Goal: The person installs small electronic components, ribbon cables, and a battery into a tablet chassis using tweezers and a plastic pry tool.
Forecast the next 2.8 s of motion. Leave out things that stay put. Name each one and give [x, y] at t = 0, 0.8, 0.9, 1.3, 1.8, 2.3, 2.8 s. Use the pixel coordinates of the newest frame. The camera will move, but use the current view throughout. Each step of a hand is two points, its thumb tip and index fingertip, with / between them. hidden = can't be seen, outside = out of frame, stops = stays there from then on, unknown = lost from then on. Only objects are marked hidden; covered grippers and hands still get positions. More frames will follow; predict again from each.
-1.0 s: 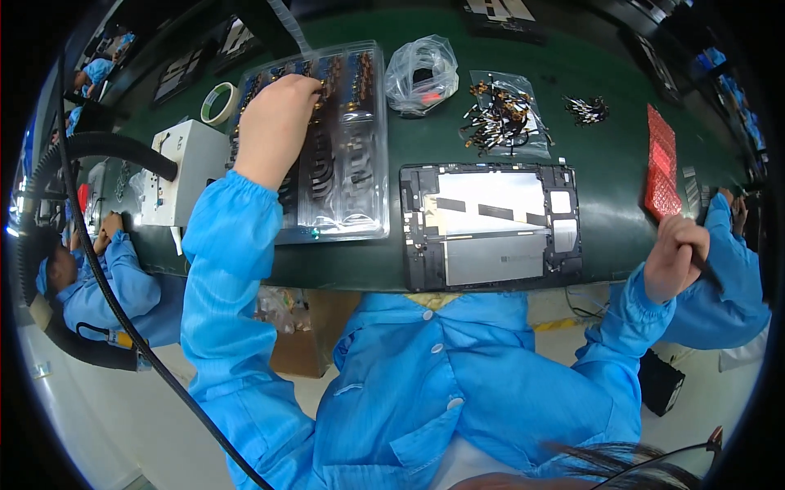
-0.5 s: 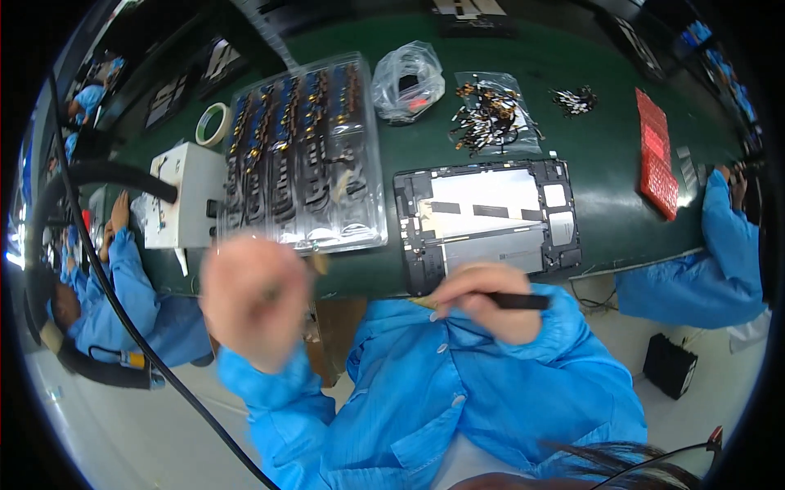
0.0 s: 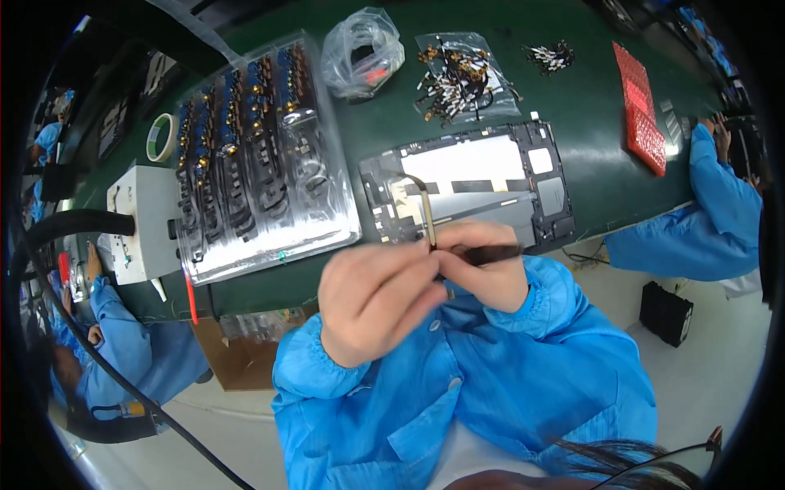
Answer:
black tweezers: [488, 254] [435, 316] [434, 319] [474, 307] [448, 305] [463, 282] [463, 304]
black ribbon cable with small circuit board: [428, 223] [394, 262] [383, 283] [410, 289] [380, 280] [382, 270] [376, 271]
thin adhesive backing strip: [426, 208] [359, 276] [352, 284] [229, 331] hidden hidden hidden
left hand: [433, 281]/[426, 263] [373, 275]/[380, 265] [322, 299]/[324, 294] [234, 348]/[231, 344] [300, 321]/[297, 306] [369, 275]/[361, 265] [369, 267]/[356, 260]
right hand: [432, 259]/[419, 246] [412, 286]/[404, 271] [411, 294]/[399, 279] [425, 297]/[411, 284] [402, 311]/[390, 295] [399, 296]/[389, 268] [389, 291]/[382, 273]

